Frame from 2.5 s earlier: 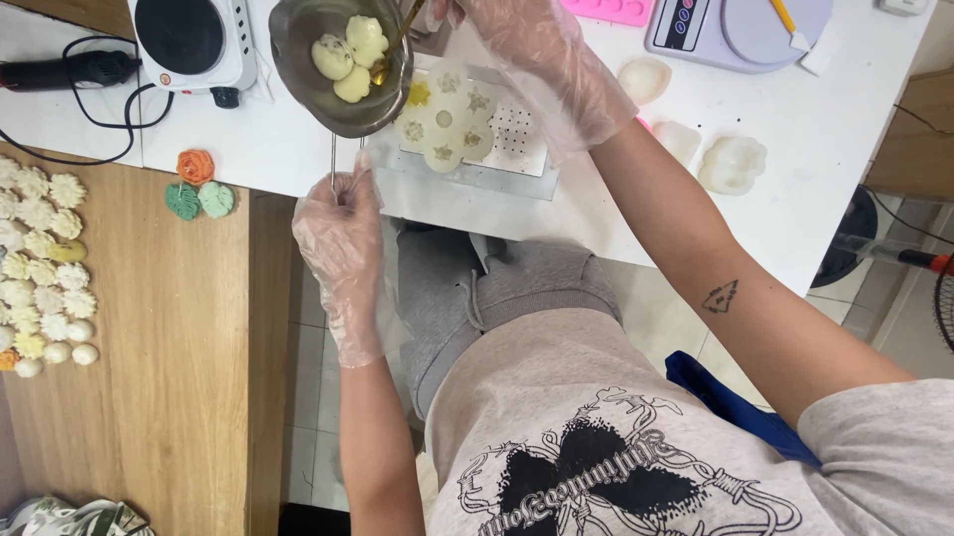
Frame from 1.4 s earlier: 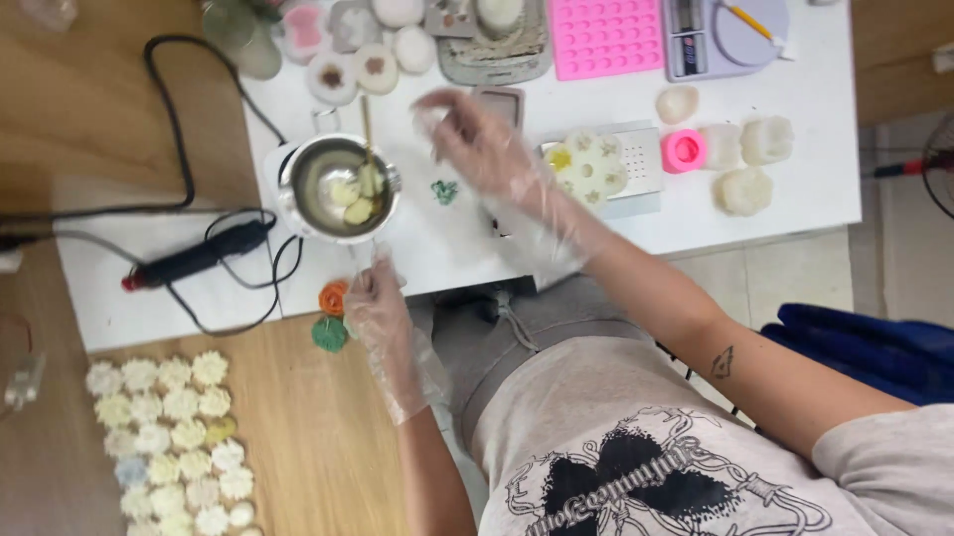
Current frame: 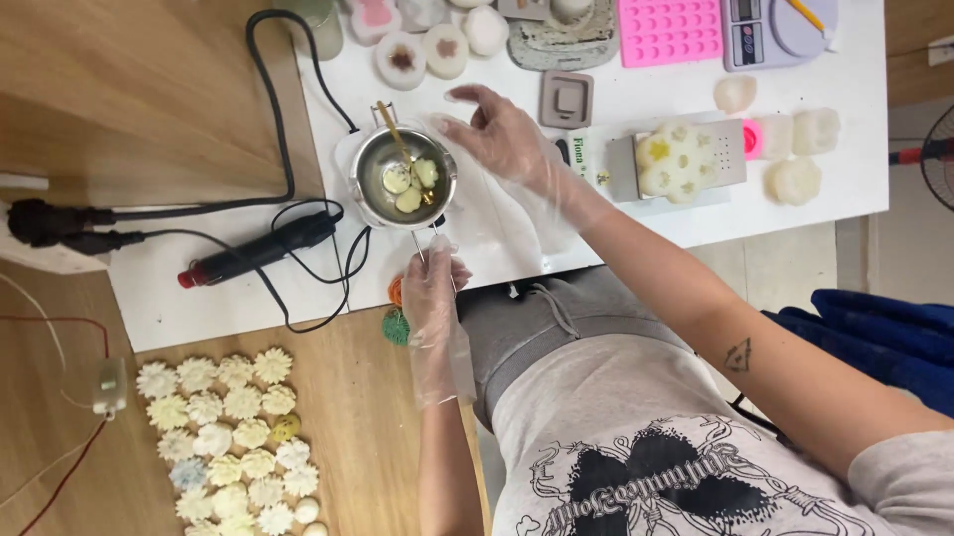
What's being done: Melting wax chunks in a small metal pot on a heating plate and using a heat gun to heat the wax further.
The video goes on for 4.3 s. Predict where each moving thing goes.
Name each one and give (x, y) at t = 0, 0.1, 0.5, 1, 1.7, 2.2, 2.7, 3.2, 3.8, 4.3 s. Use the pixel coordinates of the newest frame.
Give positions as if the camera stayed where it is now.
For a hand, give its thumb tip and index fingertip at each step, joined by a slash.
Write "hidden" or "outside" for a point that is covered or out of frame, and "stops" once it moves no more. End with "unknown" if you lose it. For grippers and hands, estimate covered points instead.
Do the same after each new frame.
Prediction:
small gold spoon: (400, 146) (400, 146) (424, 150) (426, 146) (450, 179) (441, 178) hidden hidden hidden hidden
left hand: (439, 241)/(450, 251) (441, 242)/(453, 253) (443, 245)/(455, 255) (444, 247)/(454, 255) (443, 244)/(453, 254) (441, 246)/(452, 256) (444, 243)/(453, 253) (441, 246)/(445, 257) (432, 257)/(436, 274) (414, 263)/(419, 281)
right hand: (444, 124)/(454, 97) (412, 120)/(428, 82) (382, 112)/(392, 103) (398, 128)/(408, 100) (437, 164)/(442, 161) (447, 163)/(447, 158) (450, 179)/(451, 164) (456, 183)/(456, 164) (458, 207)/(446, 175) (436, 207)/(423, 191)

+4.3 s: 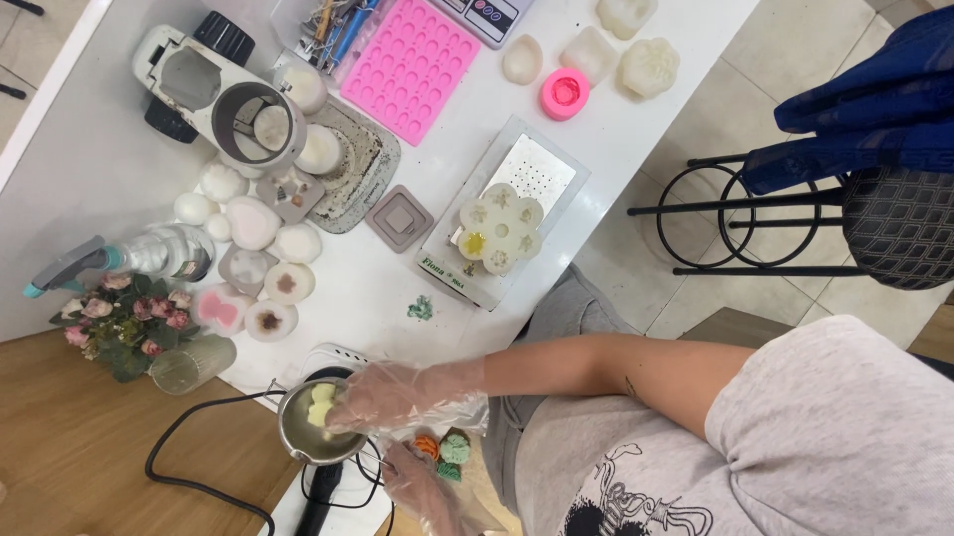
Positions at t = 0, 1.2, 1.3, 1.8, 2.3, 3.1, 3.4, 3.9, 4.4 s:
small metal melting pot: (322, 420) (311, 413) (309, 413) (301, 414) (305, 412) (315, 393) (308, 396) stops
small gold spoon: hidden hidden hidden hidden hidden (292, 418) (285, 438) (294, 428) (284, 433)
left hand: (390, 445)/(408, 447) (380, 433)/(402, 432) (379, 431)/(402, 430) (366, 429)/(396, 428) (371, 427)/(397, 425) (379, 412)/(405, 407) (371, 416)/(399, 413) stops
right hand: (347, 434)/(330, 430) (335, 412)/(337, 409) (332, 422)/(333, 411) (332, 407)/(324, 403) (319, 406)/(306, 398) (296, 408)/(300, 399) (287, 430)/(287, 421) (279, 414)/(299, 409) (270, 426)/(281, 411)

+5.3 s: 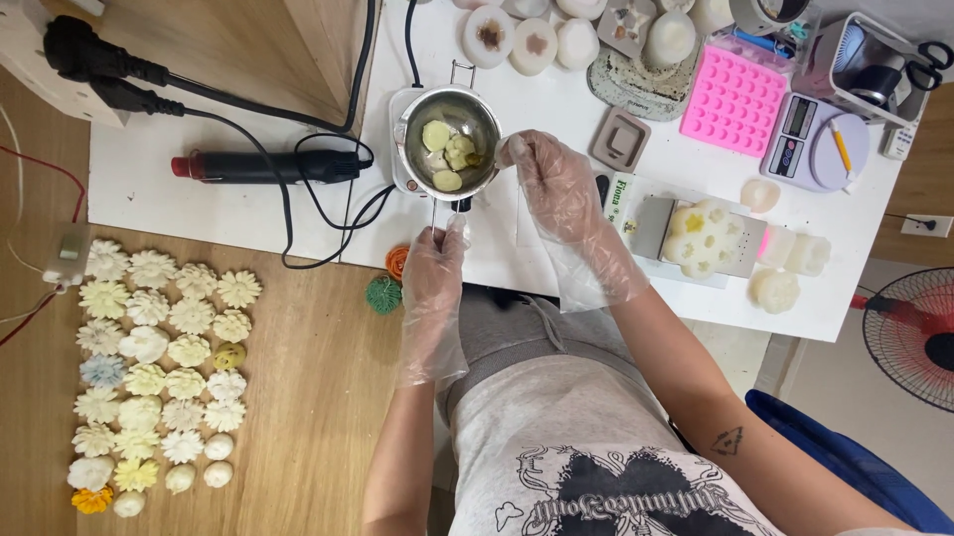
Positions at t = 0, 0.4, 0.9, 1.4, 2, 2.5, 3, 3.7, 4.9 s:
small gold spoon: (490, 158) (490, 155) (489, 153) (492, 142) (484, 149) (483, 142) (521, 117) (492, 144) (486, 153)
right hand: (515, 144)/(509, 153) (519, 134)/(508, 154) (530, 126)/(510, 147) (541, 120)/(520, 140) (533, 121)/(512, 140) (541, 118)/(519, 136) (590, 116)/(560, 122) (514, 146)/(505, 132) (503, 148)/(496, 138)

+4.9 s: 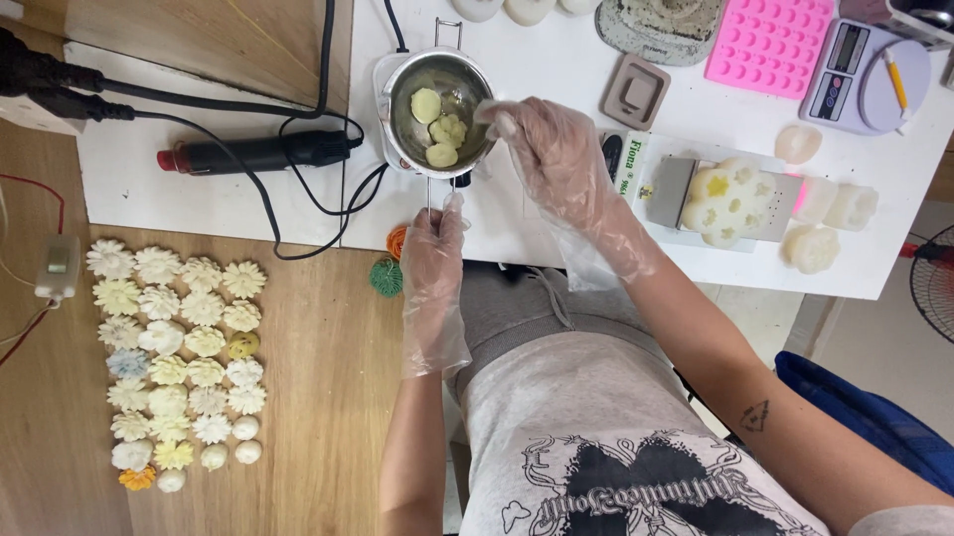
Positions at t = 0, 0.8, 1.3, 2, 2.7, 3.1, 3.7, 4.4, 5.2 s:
small gold spoon: (479, 131) (466, 130) (475, 121) (472, 129) (460, 138) (453, 129) (459, 99) (452, 140) (479, 124)
right hand: (496, 123)/(488, 113) (488, 140)/(483, 130) (514, 100)/(497, 115) (535, 100)/(504, 117) (499, 113)/(477, 130) (489, 127)/(475, 128) (500, 96)/(481, 97) (482, 155)/(471, 143) (511, 110)/(507, 121)

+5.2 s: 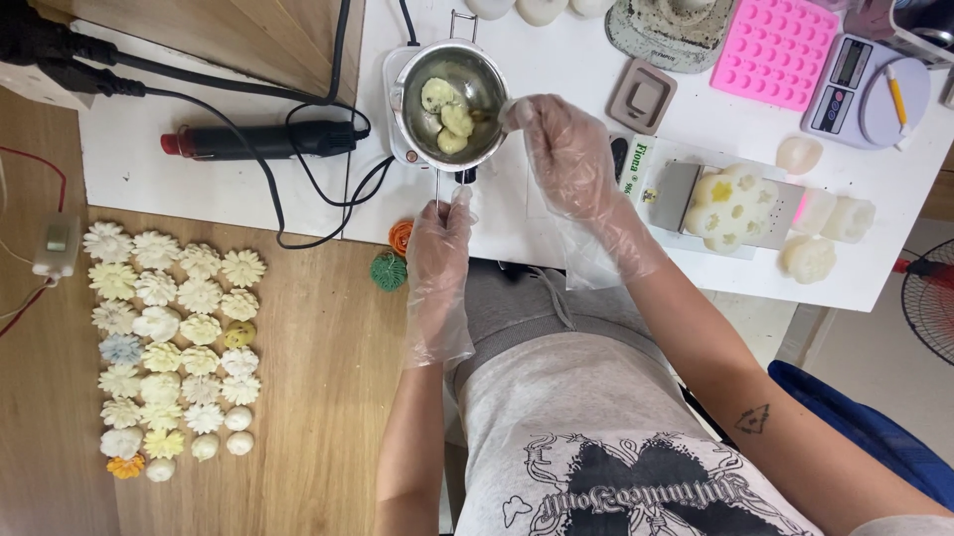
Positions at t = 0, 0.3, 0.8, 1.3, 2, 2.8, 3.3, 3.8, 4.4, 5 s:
small metal melting pot: (452, 106) (454, 98) (455, 102) (464, 95) (471, 99) (466, 98) (445, 122) stops
small gold spoon: (490, 116) (488, 117) (491, 108) (516, 126) (524, 129) (483, 131) (474, 150) stops
black heat gun with red nozzle: (261, 141) (261, 141) (261, 141) (261, 141) (261, 141) (261, 141) (261, 141) (286, 149) (254, 247) (387, 383)
left hand: (465, 192)/(462, 223) (464, 190)/(462, 221) (466, 191)/(464, 221) (468, 188)/(467, 220) (470, 190)/(468, 220) (472, 189)/(474, 217) (338, 174)/(335, 179) (278, 141)/(282, 143) (290, 227)/(250, 189) (358, 296)/(361, 279)
right hand: (523, 104)/(517, 116) (508, 118)/(506, 116) (516, 126)/(517, 106) (549, 162)/(551, 154) (555, 186)/(542, 152) (498, 168)/(487, 174) (548, 192)/(539, 210) (524, 241)/(514, 249) (456, 272)/(437, 234) (444, 299)/(428, 242)

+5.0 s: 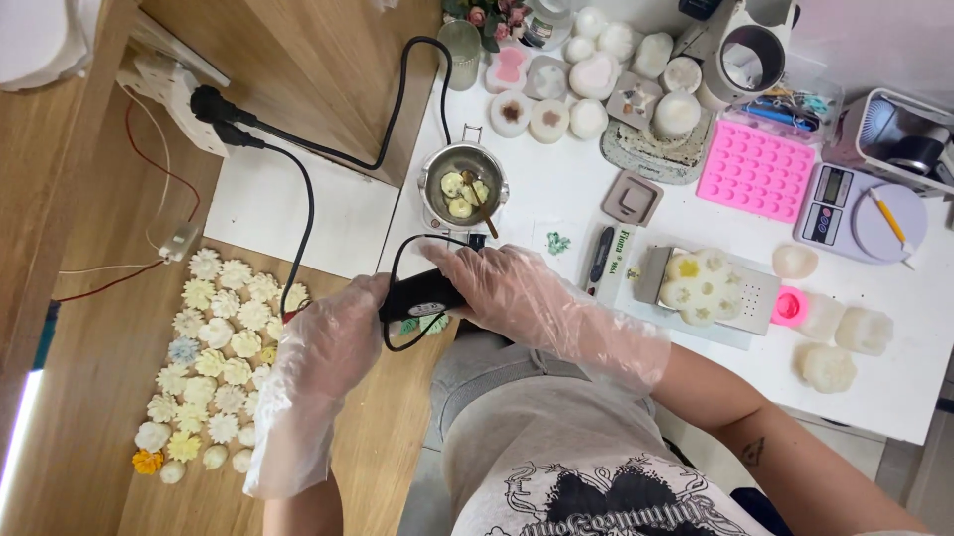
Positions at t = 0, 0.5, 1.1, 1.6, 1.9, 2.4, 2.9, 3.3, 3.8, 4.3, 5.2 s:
small gold spoon: (481, 207) (481, 207) (481, 207) (481, 207) (481, 207) (481, 207) (470, 183) (457, 181) (448, 190) stops
black heat gun with red nozzle: (391, 302) (436, 299) (585, 232) (592, 207) (585, 206) (584, 201) (584, 200) (583, 200) (579, 200) stops
left hand: (383, 301)/(388, 290) (461, 318)/(456, 269) (522, 345)/(528, 332) (471, 291)/(448, 306) (480, 286)/(464, 304) (502, 228)/(483, 277) (488, 221)/(475, 251) (464, 220)/(458, 240) (463, 248)/(452, 277) (467, 271)/(457, 298) (460, 275)/(450, 294)
right hand: (450, 311)/(443, 261) (495, 338)/(478, 275) (627, 287)/(641, 230) (630, 244)/(631, 197) (624, 244)/(624, 193) (624, 240)/(621, 186) stops

